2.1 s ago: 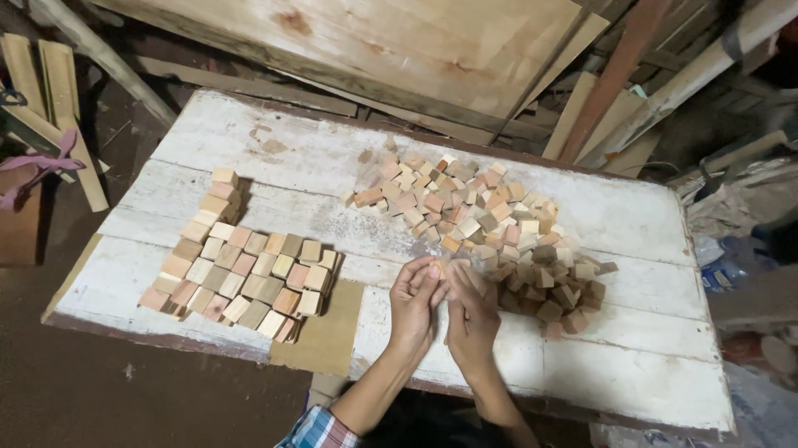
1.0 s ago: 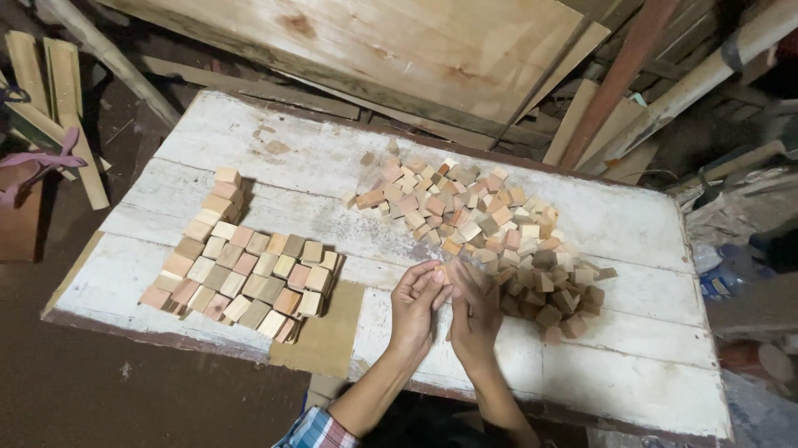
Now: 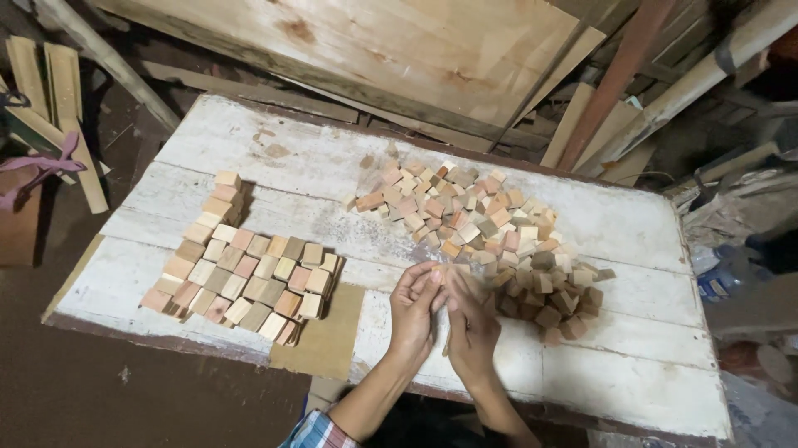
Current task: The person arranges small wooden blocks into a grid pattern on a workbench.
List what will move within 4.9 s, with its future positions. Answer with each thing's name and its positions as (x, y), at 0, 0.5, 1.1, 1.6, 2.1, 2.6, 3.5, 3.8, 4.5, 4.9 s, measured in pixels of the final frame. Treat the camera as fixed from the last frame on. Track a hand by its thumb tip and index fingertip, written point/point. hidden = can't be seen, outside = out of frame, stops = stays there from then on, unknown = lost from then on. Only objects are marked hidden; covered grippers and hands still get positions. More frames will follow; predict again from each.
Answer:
folded brown sandpaper: (469, 294) (490, 307) (469, 307) (462, 303) (460, 303) (459, 305) (462, 286) (465, 281) (447, 297) (422, 299)
pinkish tan wooden block: (440, 274) (443, 272) (448, 276) (444, 276) (443, 277) (442, 281) (420, 275) (420, 275) (415, 277) (404, 287)
left hand: (437, 273)/(435, 263) (460, 287)/(434, 259) (447, 288)/(444, 264) (442, 285)/(442, 265) (443, 283)/(439, 264) (436, 288)/(437, 268) (420, 278)/(416, 264) (422, 277)/(419, 262) (415, 280)/(411, 265) (407, 298)/(397, 277)
right hand: (451, 295)/(445, 272) (496, 282)/(493, 255) (459, 306)/(455, 283) (456, 303)/(452, 279) (454, 293)/(451, 274) (456, 303)/(452, 281) (435, 286)/(429, 265) (438, 285)/(432, 262) (426, 300)/(417, 280) (433, 283)/(431, 260)

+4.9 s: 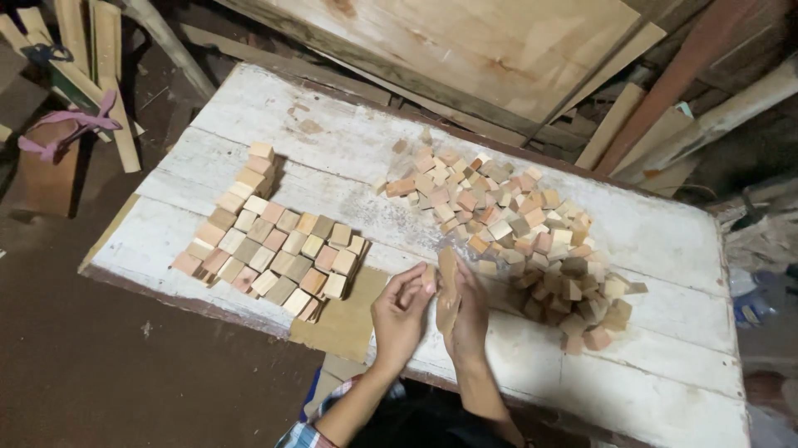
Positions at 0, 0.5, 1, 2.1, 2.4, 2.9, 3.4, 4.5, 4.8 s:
folded brown sandpaper: (446, 290) (387, 244) (374, 237) (490, 300) (496, 285) (491, 286) (487, 290) (495, 283) (505, 306)
pinkish tan wooden block: (429, 276) hidden hidden (361, 238) stops
pale cream wooden block: (487, 268) (487, 268) (487, 268) (470, 276) (460, 278) (463, 280) (468, 278) (462, 275) (472, 280)
left hand: (434, 288)/(425, 266) (364, 246)/(365, 233) (358, 237)/(353, 228) (476, 276)/(474, 263) (464, 277)/(461, 264) (464, 282)/(463, 267) (468, 281)/(469, 267) (466, 274)/(466, 263) (484, 289)/(474, 267)
right hand: (460, 276)/(459, 252) (391, 230)/(384, 209) (375, 224)/(366, 206) (493, 286)/(487, 263) (479, 281)/(477, 256) (479, 286)/(480, 263) (481, 291)/(481, 270) (482, 281)/(480, 262) (513, 287)/(507, 270)

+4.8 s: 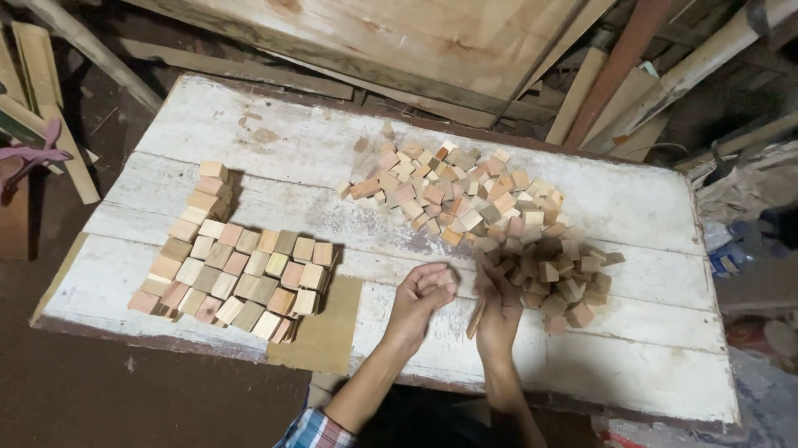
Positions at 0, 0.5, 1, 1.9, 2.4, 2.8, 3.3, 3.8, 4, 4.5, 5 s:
folded brown sandpaper: (478, 302) (464, 294) (456, 289) (460, 284) (458, 288) (448, 304) (414, 324) (345, 347) (340, 345) (333, 340) (457, 290)
pale cream wooden block: (446, 277) (449, 282) (439, 277) (436, 274) (433, 278) (423, 279) (392, 297) (326, 335) (313, 336) (311, 319) (311, 319)
left hand: (456, 287)/(445, 265) (446, 288)/(446, 268) (431, 280)/(436, 265) (427, 278)/(432, 263) (424, 281)/(429, 268) (415, 284)/(419, 270) (381, 298)/(385, 286) (312, 347)/(310, 341) (305, 345)/(301, 344) (307, 351)/(301, 343) (425, 284)/(424, 267)
right hand: (484, 282)/(476, 265) (457, 290)/(454, 266) (447, 291)/(446, 269) (443, 291)/(444, 268) (440, 292)/(438, 273) (425, 308)/(421, 283) (414, 300)/(407, 277) (351, 331)/(342, 306) (346, 328)/(339, 306) (341, 321)/(333, 298) (474, 277)/(472, 262)

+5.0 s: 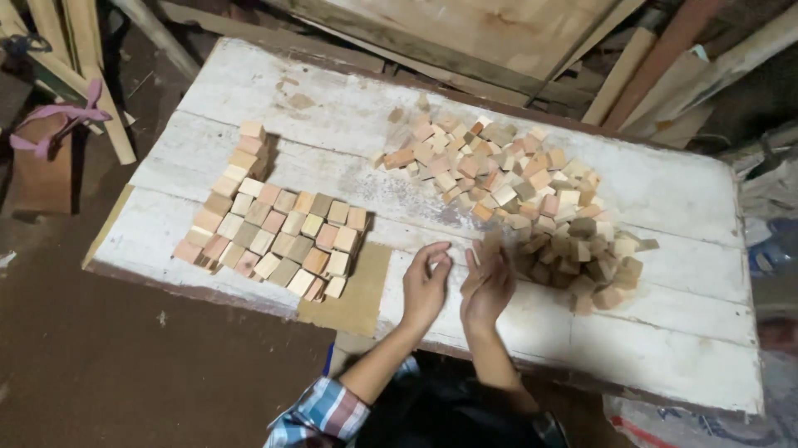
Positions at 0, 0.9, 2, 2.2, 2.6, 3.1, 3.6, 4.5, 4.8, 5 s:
folded brown sandpaper: (480, 270) (501, 245) (502, 273) (503, 269) (511, 275) (510, 268) (501, 269) (499, 269) (500, 269) (509, 272)
orange-brown wooden block: (483, 212) hidden (483, 246) stops
left hand: (449, 261)/(449, 245) (485, 229)/(487, 221) (480, 257)/(482, 235) (482, 260)/(484, 238) (474, 254)/(477, 237) (477, 257)/(481, 241) (475, 257)/(479, 241) stops
right hand: (499, 258)/(497, 243) (516, 243)/(514, 224) (490, 266)/(493, 243) (496, 265)/(500, 240) (485, 280)/(488, 253) (490, 267)/(493, 241) (493, 270)/(495, 242) (495, 270)/(497, 244) (490, 268)/(494, 243) (485, 275)/(486, 249)

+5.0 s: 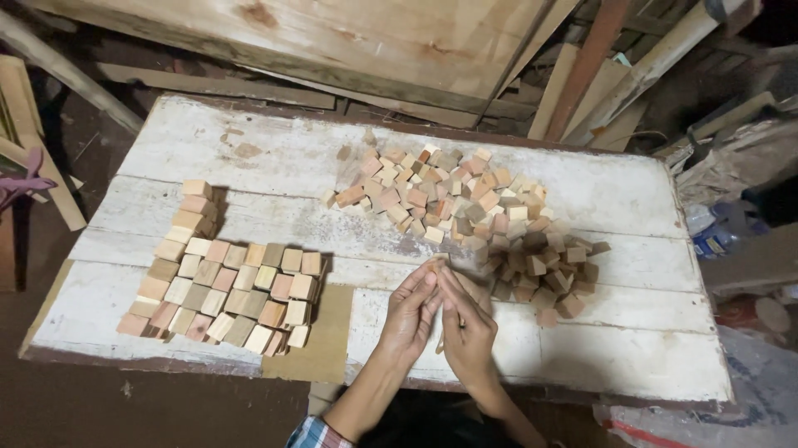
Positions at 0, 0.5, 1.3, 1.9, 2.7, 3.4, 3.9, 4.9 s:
folded brown sandpaper: (464, 295) (464, 287) (455, 298) (460, 312) (456, 304) (451, 300) (451, 302) (458, 301)

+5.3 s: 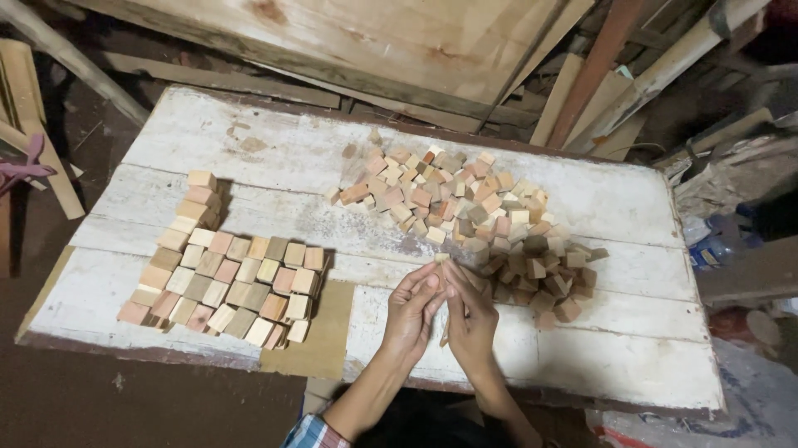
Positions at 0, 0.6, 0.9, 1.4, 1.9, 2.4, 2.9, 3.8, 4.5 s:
folded brown sandpaper: (456, 292) (455, 295) (454, 299) (452, 314) (346, 353) (317, 349) (463, 290) (455, 302) (456, 297)
orange-brown wooden block: (439, 274) (436, 274) (434, 272) (427, 286) (316, 333) (288, 327) (298, 325) stops
pale beige wooden block: (441, 258) (441, 258) (441, 258) (441, 258) (441, 258) (441, 258) (441, 258) (443, 279) (438, 277)
left hand: (432, 281)/(436, 265) (431, 281)/(434, 265) (429, 280)/(433, 264) (419, 291)/(424, 275) (309, 343)/(306, 337) (295, 351)/(288, 339) (436, 290)/(432, 265) (438, 280)/(437, 266) (434, 272)/(437, 267)
right hand: (446, 291)/(444, 270) (443, 295)/(442, 271) (441, 299)/(438, 275) (459, 293)/(452, 271) (345, 329)/(335, 307) (320, 327)/(310, 307) (472, 267)/(462, 264) (454, 287)/(453, 262) (445, 296)/(441, 275)

